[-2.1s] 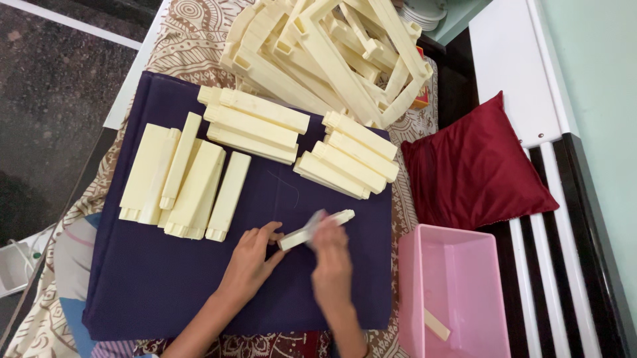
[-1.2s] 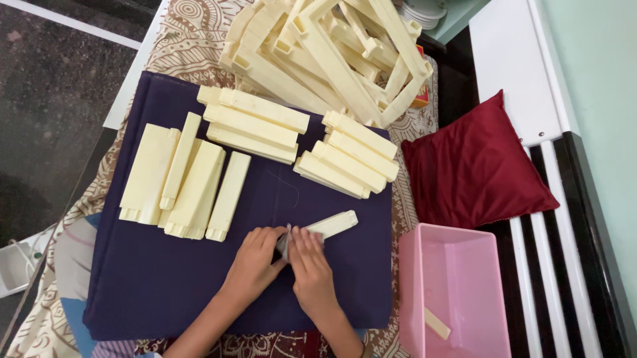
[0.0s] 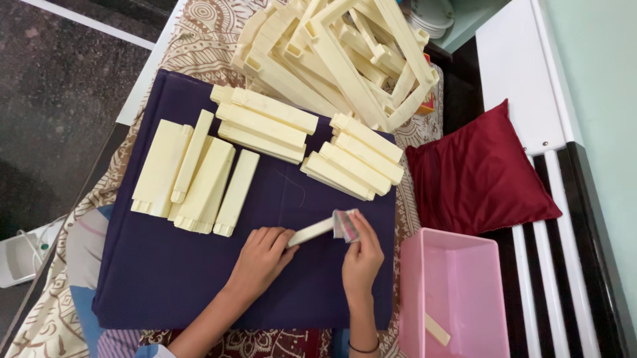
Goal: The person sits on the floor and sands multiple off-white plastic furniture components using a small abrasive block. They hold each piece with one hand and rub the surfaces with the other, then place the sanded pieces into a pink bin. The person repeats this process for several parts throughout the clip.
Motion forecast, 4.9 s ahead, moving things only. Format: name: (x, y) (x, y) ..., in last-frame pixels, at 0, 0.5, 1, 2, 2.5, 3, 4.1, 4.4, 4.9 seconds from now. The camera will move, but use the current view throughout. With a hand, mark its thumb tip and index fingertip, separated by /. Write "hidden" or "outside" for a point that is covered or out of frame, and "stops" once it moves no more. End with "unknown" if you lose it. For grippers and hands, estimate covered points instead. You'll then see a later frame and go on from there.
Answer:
small pink-grey abrasive pad: (345, 226) (289, 240) (369, 235) (345, 228) (295, 252) (347, 227) (286, 259) (373, 236) (305, 250)
left hand: (294, 249)/(292, 233) (286, 255)/(284, 221) (290, 252)/(284, 220) (288, 255)/(280, 210) (281, 255)/(273, 205) (300, 266)/(290, 237) (287, 262)/(288, 228) (298, 255)/(292, 240) (288, 254)/(289, 238)
right hand: (357, 236)/(356, 215) (299, 251)/(290, 237) (376, 232)/(365, 222) (341, 240)/(331, 218) (289, 265)/(277, 249) (354, 240)/(353, 217) (301, 264)/(293, 248) (369, 239)/(375, 225) (314, 254)/(303, 237)

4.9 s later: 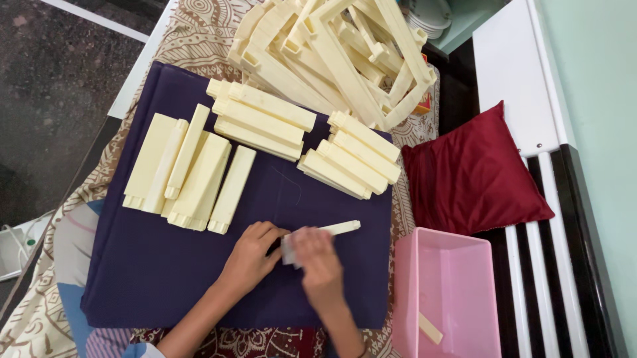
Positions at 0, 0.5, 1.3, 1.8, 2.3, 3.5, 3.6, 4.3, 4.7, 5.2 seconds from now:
small pink-grey abrasive pad: (302, 247) (303, 243) (355, 225) (298, 245) (294, 244) (347, 232) (338, 231) (296, 243) (341, 215) (357, 218)
left hand: (285, 250)/(286, 235) (284, 249)/(284, 234) (295, 249)/(285, 229) (286, 252)/(285, 222) (284, 246)/(284, 220) (289, 247)/(284, 233) (289, 249)/(285, 234) (284, 249)/(282, 236) (289, 250)/(285, 238) (294, 246)/(284, 226)
right hand: (311, 251)/(300, 233) (312, 254)/(301, 233) (362, 241)/(362, 213) (306, 255)/(295, 233) (305, 254)/(294, 232) (352, 235)/(355, 219) (347, 233)/(343, 217) (300, 246)/(293, 232) (351, 228)/(344, 205) (363, 235)/(365, 212)

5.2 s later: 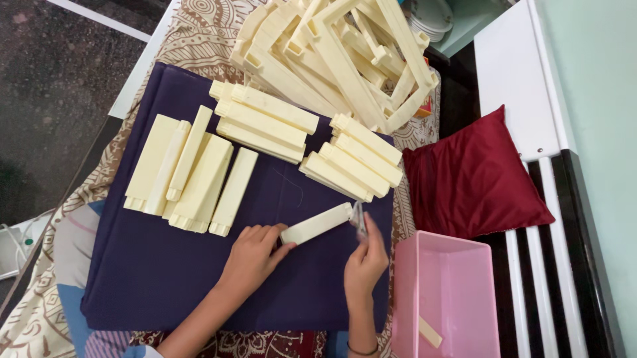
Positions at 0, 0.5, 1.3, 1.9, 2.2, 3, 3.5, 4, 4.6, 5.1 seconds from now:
off-white plastic leg piece: (317, 225) (317, 225) (317, 228) (316, 229) (318, 228) (318, 229) (315, 239) stops
small pink-grey abrasive pad: (358, 220) (320, 225) (359, 230) (345, 217) (293, 253) (311, 233) (338, 226) (368, 247) (350, 236) (335, 241)
left hand: (294, 248)/(285, 227) (289, 255)/(283, 232) (289, 253)/(281, 231) (287, 253)/(280, 232) (278, 249)/(281, 225) (291, 252)/(286, 235) (294, 258)/(293, 234) (289, 248)/(288, 226) stops
right hand: (364, 237)/(366, 215) (334, 238)/(322, 216) (357, 225)/(360, 216) (347, 233)/(340, 207) (293, 263)/(281, 247) (302, 250)/(295, 229) (350, 238)/(350, 216) (363, 243)/(377, 235) (354, 240)/(352, 227) (343, 241)/(339, 238)

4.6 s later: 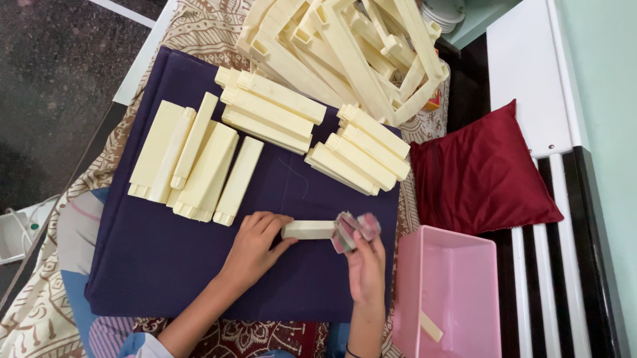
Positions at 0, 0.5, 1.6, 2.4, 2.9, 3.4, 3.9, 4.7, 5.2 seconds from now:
small pink-grey abrasive pad: (354, 231) (339, 235) (355, 222) (273, 252) (343, 218) (279, 244) (346, 245) (341, 222) (292, 240)
left hand: (295, 242)/(290, 219) (295, 242)/(290, 221) (291, 239)/(291, 225) (286, 243)/(289, 225) (285, 244)/(293, 226) (278, 243)/(287, 212) (294, 240)/(293, 223) (284, 241)/(287, 202) (278, 248)/(289, 211)
right hand: (358, 234)/(356, 222) (347, 235)/(343, 232) (359, 229)/(367, 208) (292, 270)/(277, 250) (336, 245)/(339, 219) (290, 263)/(280, 242) (362, 256)/(354, 234) (335, 235)/(326, 221) (301, 246)/(291, 227)

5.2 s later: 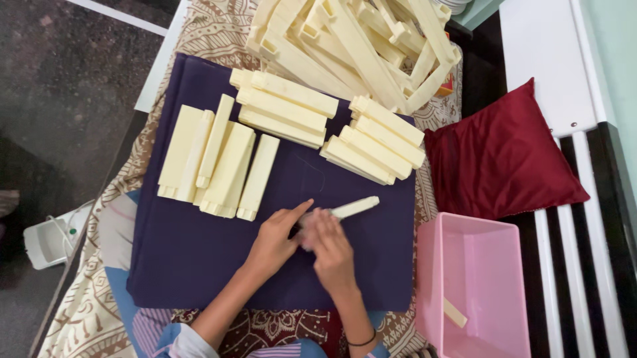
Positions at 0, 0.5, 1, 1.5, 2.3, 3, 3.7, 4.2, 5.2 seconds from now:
off-white plastic leg piece: (343, 211) (332, 216) (331, 220) (342, 214) (340, 224) (339, 220) (340, 216) (341, 218) (336, 203)
small pink-grey abrasive pad: (314, 229) (407, 222) (353, 215) (371, 209) (375, 221) (373, 215) (373, 208) (321, 231) (351, 230)
left hand: (301, 237)/(309, 201) (295, 231)/(306, 213) (305, 231)/(309, 210) (309, 232)/(314, 204) (311, 233)/(315, 211) (313, 237)/(308, 221) (313, 226)/(306, 214) (311, 245)/(311, 219) (315, 231)/(310, 211)
right hand: (322, 234)/(312, 215) (405, 226)/(411, 210) (345, 232)/(344, 205) (368, 225)/(367, 199) (388, 222)/(388, 205) (374, 229)/(370, 204) (373, 225)/(371, 196) (319, 242)/(313, 222) (359, 222)/(357, 212)

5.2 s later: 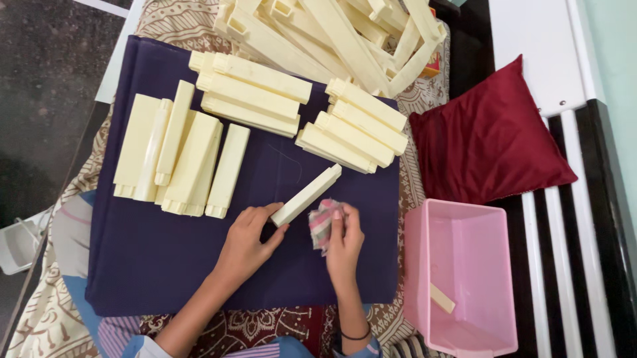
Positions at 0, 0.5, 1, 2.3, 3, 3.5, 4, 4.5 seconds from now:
off-white plastic leg piece: (307, 196) (308, 197) (308, 199) (311, 199) (315, 209) (443, 237) (430, 246) hidden
small pink-grey abrasive pad: (325, 223) (325, 215) (323, 212) (284, 219) (360, 202) (330, 245) (333, 241) (337, 237)
left hand: (285, 227)/(279, 205) (285, 227)/(280, 205) (286, 235)/(282, 207) (279, 235)/(273, 209) (288, 239)/(270, 220) (416, 251)/(403, 239) (351, 239)/(355, 211) (263, 208)/(250, 176)
right hand: (334, 214)/(331, 204) (340, 217)/(328, 208) (327, 216)/(336, 198) (286, 231)/(279, 222) (369, 213)/(364, 195) (343, 245)/(339, 234) (338, 241)/(336, 233) (341, 238)/(341, 223)

